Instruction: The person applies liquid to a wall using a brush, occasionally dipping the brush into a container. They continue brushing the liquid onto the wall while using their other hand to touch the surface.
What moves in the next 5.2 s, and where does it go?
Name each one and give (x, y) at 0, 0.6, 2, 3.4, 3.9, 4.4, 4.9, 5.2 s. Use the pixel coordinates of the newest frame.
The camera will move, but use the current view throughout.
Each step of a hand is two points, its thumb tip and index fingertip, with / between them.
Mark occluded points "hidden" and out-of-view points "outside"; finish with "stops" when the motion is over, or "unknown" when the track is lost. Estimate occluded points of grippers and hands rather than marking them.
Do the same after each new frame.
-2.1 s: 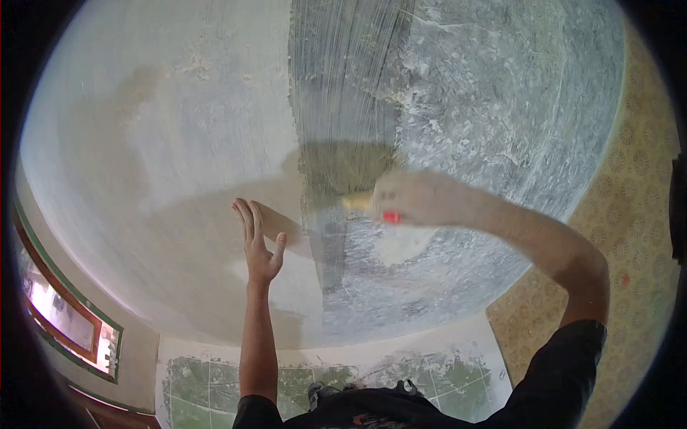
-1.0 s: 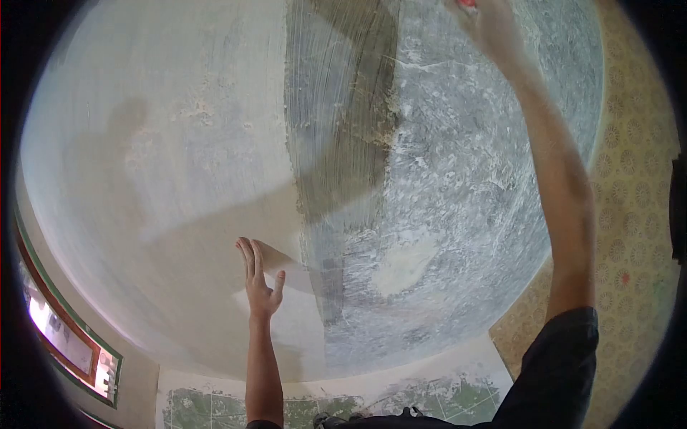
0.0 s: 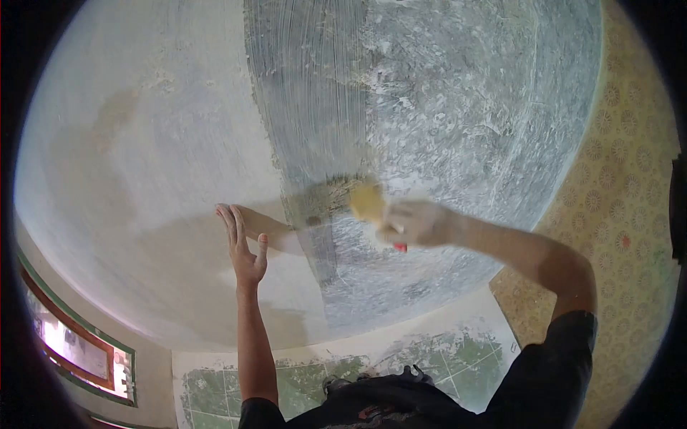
wide yellow paintbrush with red-tipped handle: (375, 212) (346, 208) (343, 257) (318, 142) (318, 62) (319, 262) (301, 226) (316, 254)
right hand: (379, 234)/(386, 225) (356, 246)/(358, 232) (352, 285)/(342, 276) (333, 183)/(319, 173) (330, 104)/(312, 86) (335, 281)/(327, 276) (313, 260)/(300, 248) (331, 267)/(320, 262)

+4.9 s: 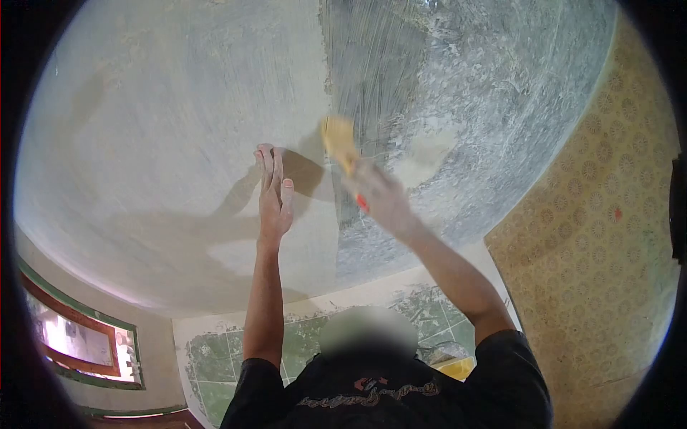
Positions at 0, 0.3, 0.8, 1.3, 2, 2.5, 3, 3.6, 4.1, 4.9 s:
wide yellow paintbrush with red-tipped handle: (346, 157) (360, 186) (366, 208) (429, 49) (485, 31) (400, 191) (401, 169) (468, 74) (409, 199) (411, 171)
right hand: (357, 192)/(346, 179) (376, 200)/(363, 194) (378, 224)/(366, 220) (428, 81)/(422, 51) (494, 48)/(497, 39) (403, 194)/(409, 193) (401, 192)/(404, 183) (468, 85)/(471, 79) (412, 210)/(412, 197) (411, 176)/(405, 172)

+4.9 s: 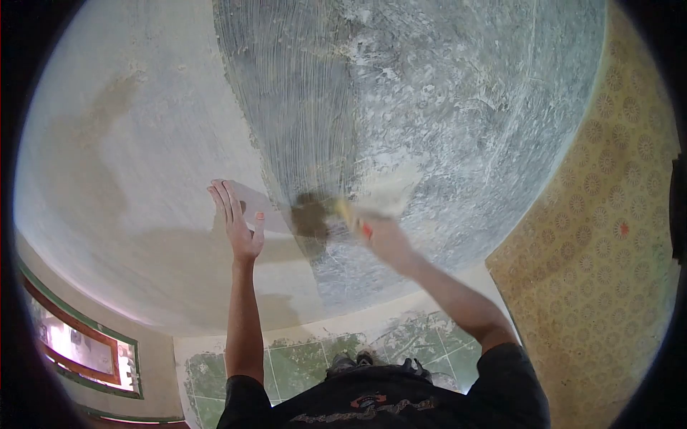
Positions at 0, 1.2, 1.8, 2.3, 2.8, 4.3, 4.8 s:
wide yellow paintbrush with red-tipped handle: (352, 218) (338, 141) (325, 122) (309, 99) (320, 215) (328, 177) (271, 125)
right hand: (349, 224)/(349, 218) (342, 174)/(344, 166) outside (316, 105)/(334, 106) (318, 214)/(324, 207) (329, 185)/(337, 176) (283, 166)/(299, 157)

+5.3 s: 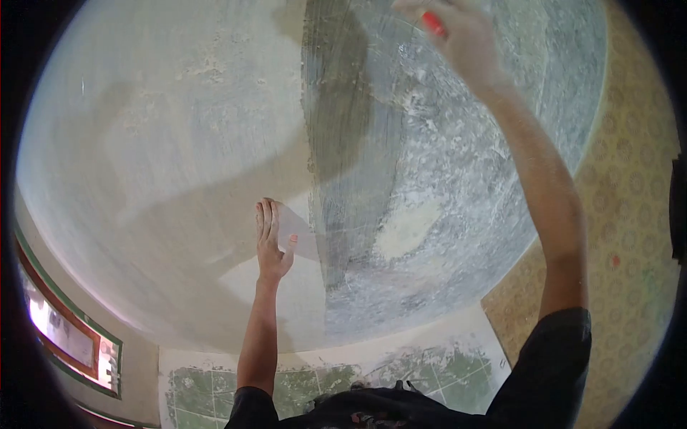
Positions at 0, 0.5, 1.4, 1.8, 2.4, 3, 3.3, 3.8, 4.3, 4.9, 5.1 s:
wide yellow paintbrush with red-tipped handle: (416, 9) (351, 362) (340, 364) (351, 271) (364, 262) (357, 313) (363, 245) (355, 313) (355, 210) (375, 217) (367, 220)
left hand: (296, 233)/(275, 204) (288, 368)/(289, 357) (261, 394)/(263, 385) (268, 373)/(268, 365) (298, 343)/(299, 334) (290, 307)/(290, 292) (273, 271)/(257, 240) unknown
right hand: (403, 30)/(399, 15) (357, 357)/(357, 354) (343, 375)/(337, 374) (353, 286)/(352, 290) (367, 265)/(366, 280) (355, 314)/(358, 323) (369, 251)/(365, 265) (351, 306)/(351, 316) (355, 234)/(350, 242) (379, 239)/(366, 252) (371, 240)/(361, 251)

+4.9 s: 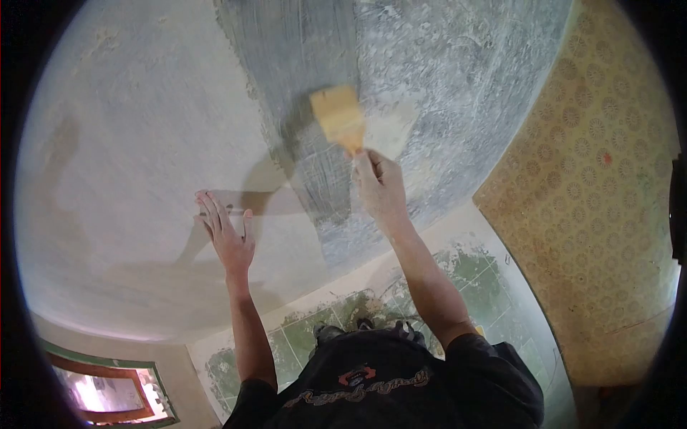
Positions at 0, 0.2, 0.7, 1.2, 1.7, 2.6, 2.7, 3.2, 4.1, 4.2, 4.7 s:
wide yellow paintbrush with red-tipped handle: (346, 129) (337, 135) (350, 184) (357, 201) (395, 60) (319, 125) (321, 161) (325, 180) (315, 151) (311, 159) (381, 293)
right hand: (358, 154)/(347, 174) (348, 158)/(340, 175) (354, 190)/(353, 204) (362, 208)/(358, 219) (400, 102)/(376, 115) (334, 154)/(327, 162) (333, 182)/(330, 185) (333, 191)/(329, 207) (323, 185)/(314, 190) (322, 187)/(316, 190) (384, 300)/(385, 303)

